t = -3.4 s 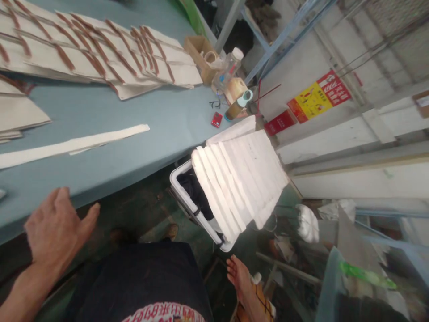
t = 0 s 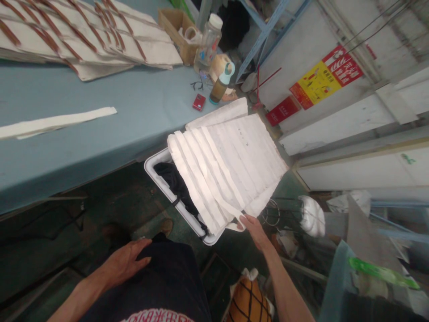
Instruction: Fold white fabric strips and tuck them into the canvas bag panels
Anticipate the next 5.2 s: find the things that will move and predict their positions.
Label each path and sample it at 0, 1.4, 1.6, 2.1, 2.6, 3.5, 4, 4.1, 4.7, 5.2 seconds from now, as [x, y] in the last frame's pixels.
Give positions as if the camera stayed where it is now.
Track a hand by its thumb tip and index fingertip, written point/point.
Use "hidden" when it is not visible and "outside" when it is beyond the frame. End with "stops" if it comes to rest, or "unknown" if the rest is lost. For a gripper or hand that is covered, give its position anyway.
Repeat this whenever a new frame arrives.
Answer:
white fabric strip: [220, 194] [228, 179] [228, 161] [231, 120] [197, 137] [0, 156] [12, 151] [14, 156] [67, 147] [92, 141]
right hand: [240, 216]/[242, 226] [224, 167]/[225, 180] [224, 151]/[227, 162] [223, 102]/[224, 116] [186, 115]/[187, 141] outside/[13, 163] [10, 143]/[23, 157] [22, 141]/[19, 154] [100, 123]/[105, 126] [128, 125]/[127, 129]

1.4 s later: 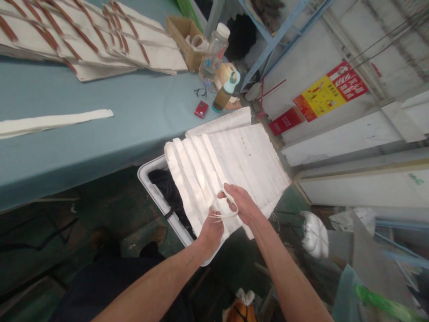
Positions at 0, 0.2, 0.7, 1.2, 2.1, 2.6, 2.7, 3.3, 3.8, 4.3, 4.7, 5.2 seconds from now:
white fabric strip: [227, 195] [227, 176] [233, 131] [191, 154] outside outside outside [46, 152] [82, 143] [67, 153] [57, 152] [54, 154]
right hand: [223, 182]/[223, 195] [224, 165]/[226, 176] [226, 112]/[226, 127] [177, 129]/[181, 156] outside outside outside [88, 126]/[95, 129] [123, 128]/[122, 133] [119, 140]/[118, 145] [119, 138]/[118, 145] [124, 141]/[123, 149]

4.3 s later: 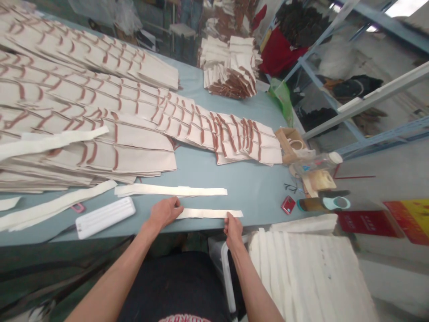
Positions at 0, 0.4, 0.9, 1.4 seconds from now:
white fabric strip: [200, 213] [197, 213] [195, 213] [191, 213]
left hand: [181, 207]/[176, 207] [168, 203]/[166, 201] [170, 228]/[171, 220] [172, 224]/[169, 216]

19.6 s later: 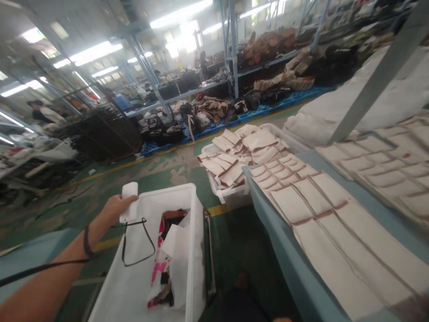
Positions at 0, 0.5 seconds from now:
white power bank: [129, 200] [166, 247]
left hand: [133, 195]/[128, 199] [170, 243]/[166, 245]

